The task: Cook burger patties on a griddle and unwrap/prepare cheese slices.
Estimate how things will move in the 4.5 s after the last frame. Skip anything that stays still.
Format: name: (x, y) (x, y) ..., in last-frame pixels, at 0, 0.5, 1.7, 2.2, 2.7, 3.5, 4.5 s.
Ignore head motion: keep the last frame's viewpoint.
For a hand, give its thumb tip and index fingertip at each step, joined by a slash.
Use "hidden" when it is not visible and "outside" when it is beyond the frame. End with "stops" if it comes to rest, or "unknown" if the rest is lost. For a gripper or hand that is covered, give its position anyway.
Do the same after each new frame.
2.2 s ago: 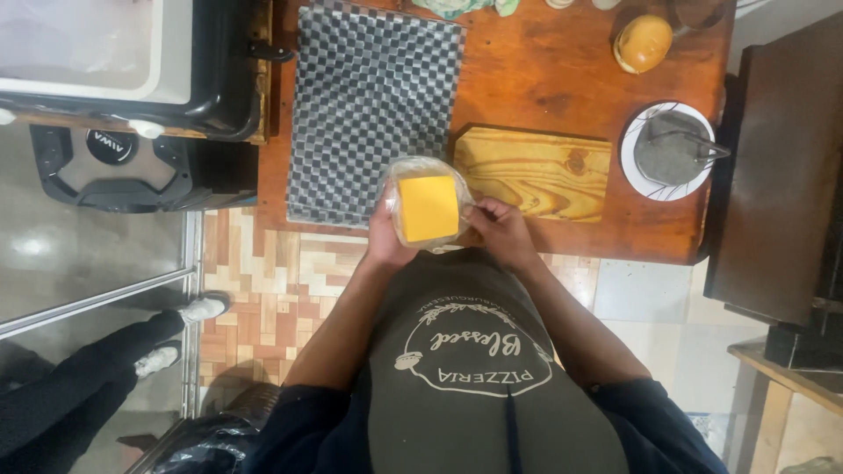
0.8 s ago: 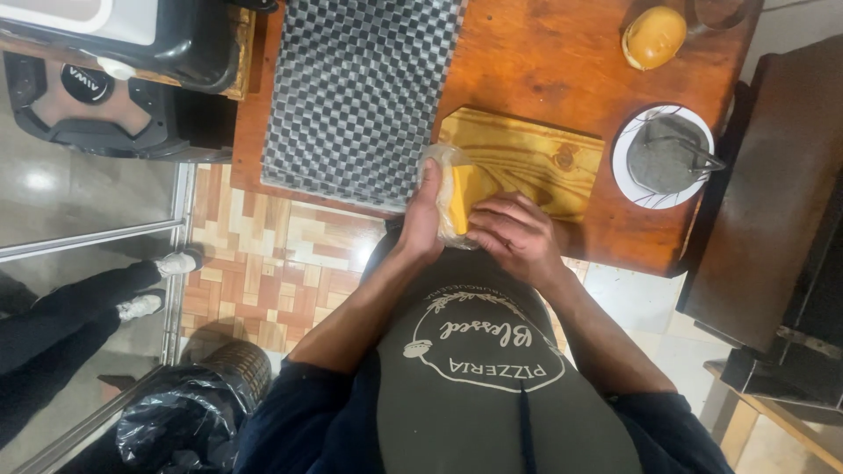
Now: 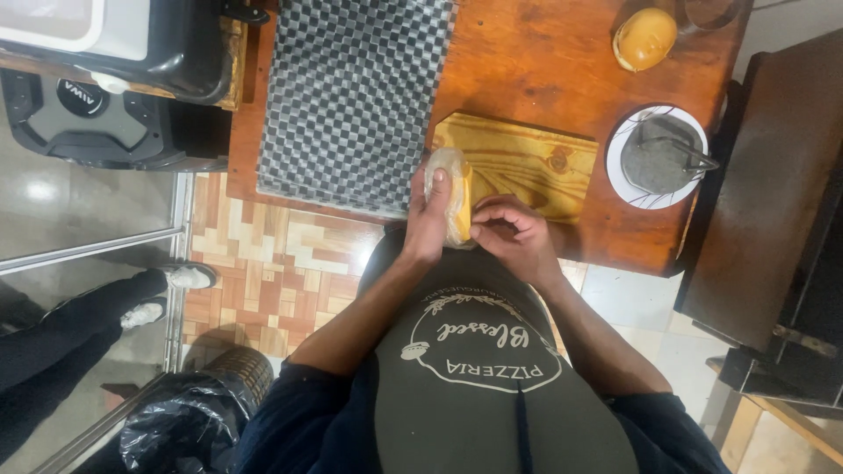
stack of cheese slices in plastic wrap: (450, 198) (452, 198) (465, 216) (466, 218) (447, 203) (423, 202) (460, 216)
yellow cheese slice: hidden hidden (479, 216) (486, 214) (472, 220) (557, 169) (565, 170)
left hand: (438, 173)/(438, 157) (439, 173)/(438, 156) (461, 182)/(468, 167) (455, 177)/(476, 175) (421, 166)/(462, 169) (388, 167)/(425, 165) (446, 179)/(458, 172)
right hand: (473, 232)/(476, 222) (476, 233)/(476, 220) (488, 213)/(494, 199) (493, 229)/(504, 217) (498, 230)/(504, 221) (574, 164)/(576, 162) (480, 213)/(482, 187)

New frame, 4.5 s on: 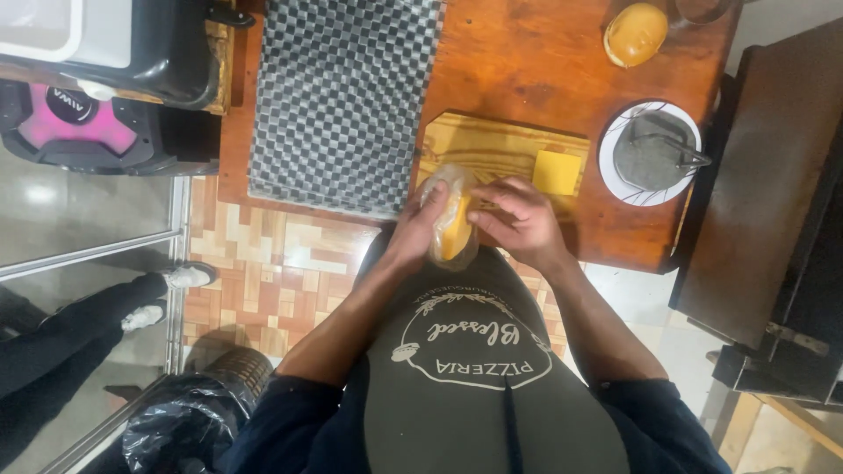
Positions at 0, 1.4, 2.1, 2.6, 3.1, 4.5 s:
stack of cheese slices in plastic wrap: (452, 220) (449, 205) (453, 206) (454, 207) (452, 205) (447, 202)
yellow cheese slice: hidden hidden (468, 216) (475, 223) (472, 216) (581, 165)
left hand: (437, 183)/(450, 175) (442, 183)/(441, 167) (445, 183)/(447, 168) (445, 182)/(449, 169) (432, 175)/(449, 165) (417, 170)/(435, 164)
right hand: (471, 217)/(472, 191) (469, 239)/(470, 228) (475, 235)/(477, 221) (485, 228)/(487, 218) (481, 232)/(489, 217) (583, 166)/(575, 159)

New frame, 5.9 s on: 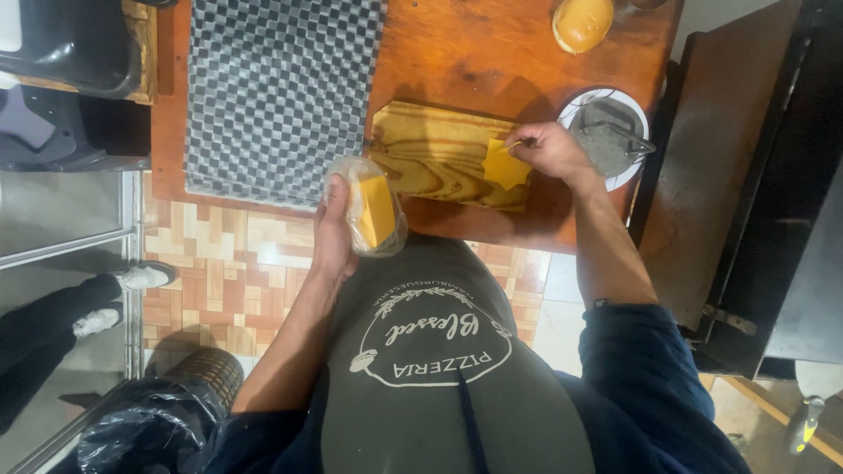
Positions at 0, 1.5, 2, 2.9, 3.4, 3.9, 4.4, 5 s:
stack of cheese slices in plastic wrap: (371, 208) (389, 207) (387, 209) (390, 210) (394, 212) (401, 224) (400, 216) (399, 215)
left hand: (335, 178)/(363, 172) (358, 180)/(375, 171) (372, 186)/(379, 172) (376, 187)/(383, 172) (378, 189)/(387, 173) (388, 199)/(400, 183) (396, 197)/(391, 174) (398, 199)/(395, 174)
right hand: (512, 152)/(506, 146) (416, 226)/(424, 210) (405, 232)/(408, 221) (408, 227)/(409, 218) (417, 224)/(414, 217) (404, 209)/(404, 196) (419, 223)/(422, 211) (422, 220)/(423, 211)

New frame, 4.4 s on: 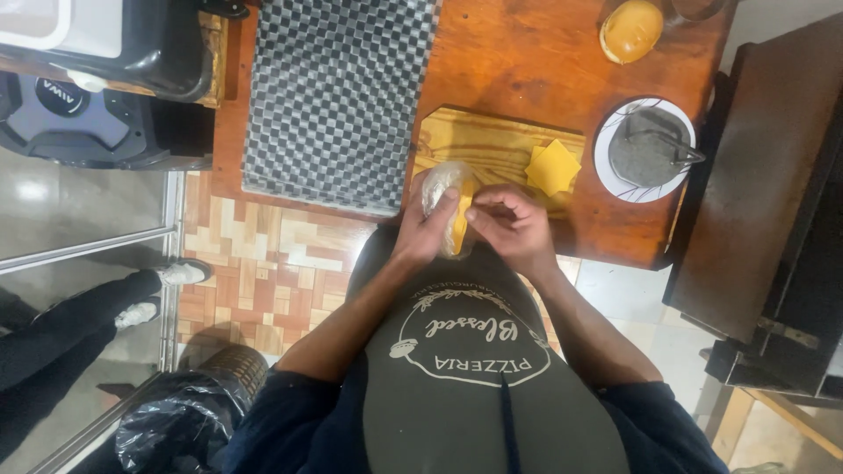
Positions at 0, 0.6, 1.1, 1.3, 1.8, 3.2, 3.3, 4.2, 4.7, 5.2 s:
left hand: (452, 191)/(444, 169) (454, 192)/(449, 169) (456, 194)/(450, 170) (455, 194)/(450, 170) (454, 194)/(450, 170) (449, 190)/(447, 173) (449, 191)/(447, 173) (440, 188)/(454, 184) (440, 188)/(445, 180) (438, 198)/(432, 164)

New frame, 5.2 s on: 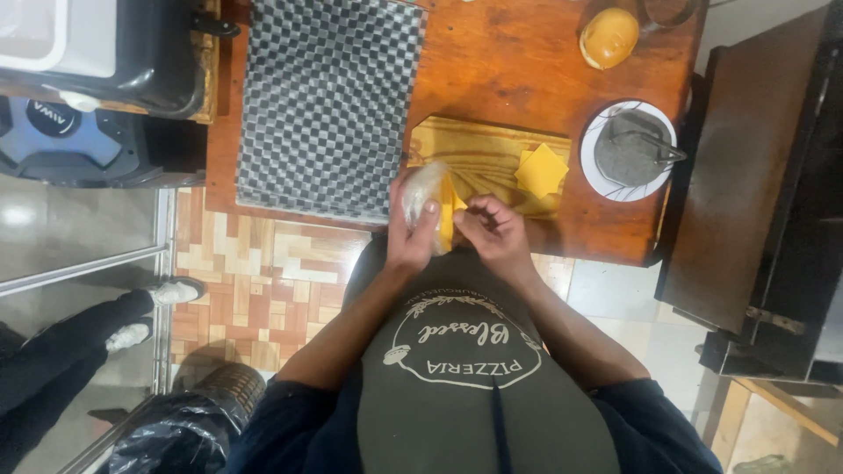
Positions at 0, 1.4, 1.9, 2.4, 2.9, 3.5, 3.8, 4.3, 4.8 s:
stack of cheese slices in plastic wrap: (433, 208) (371, 215) (386, 216) (414, 211) (427, 211) (423, 212) (402, 210) (383, 214) (379, 216)
yellow cheese slice: (454, 208) (527, 165) (496, 154) (489, 155) stops
yellow cheese slice: hidden hidden hidden hidden (440, 215) (467, 210) (512, 180) (496, 168) (489, 155)
left hand: (430, 204)/(423, 171) (330, 201)/(360, 183) (348, 200)/(375, 184) (384, 192)/(396, 184) (424, 196)/(420, 175) (399, 191)/(415, 181) (370, 192)/(392, 178) (346, 199)/(369, 184) (338, 200)/(363, 186)
right hand: (462, 218)/(464, 211) (536, 152)/(540, 148) (514, 147)/(515, 141) (498, 182)/(496, 174) (448, 224)/(451, 212) (495, 205)/(495, 202) (537, 168)/(536, 155) (513, 160)/(510, 155) (503, 141)/(499, 138)

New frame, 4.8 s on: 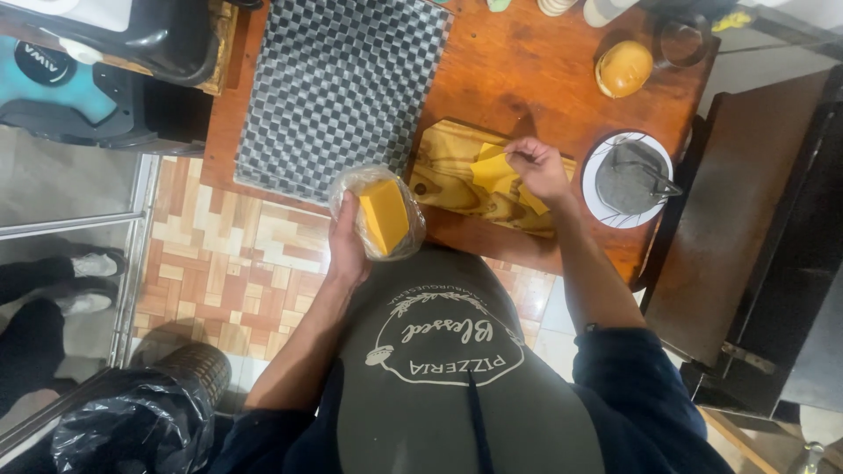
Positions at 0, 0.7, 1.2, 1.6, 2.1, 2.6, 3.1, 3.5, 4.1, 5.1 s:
stack of cheese slices in plastic wrap: (382, 215) (384, 214) (409, 211) (432, 216) (435, 218) (436, 217) (433, 217) (433, 220) (425, 221) (373, 217)
yellow cheese slice: hidden hidden hidden hidden (449, 227) (450, 226) (462, 223) (464, 226) (464, 224) (444, 159)
left hand: (345, 195)/(368, 183) (348, 193)/(370, 181) (379, 188)/(393, 178) (427, 199)/(422, 181) (435, 203)/(435, 182) (437, 203)/(437, 182) (431, 202)/(431, 182) (433, 206)/(434, 183) (421, 204)/(421, 185) (341, 199)/(357, 188)
right hand: (508, 156)/(505, 153) (520, 159)/(520, 151) (476, 218)/(479, 209) (449, 235)/(457, 221) (455, 233)/(456, 224) (458, 233)/(457, 220) (474, 224)/(471, 222) (471, 228)/(480, 209) (468, 226)/(469, 227) (458, 157)/(454, 157)

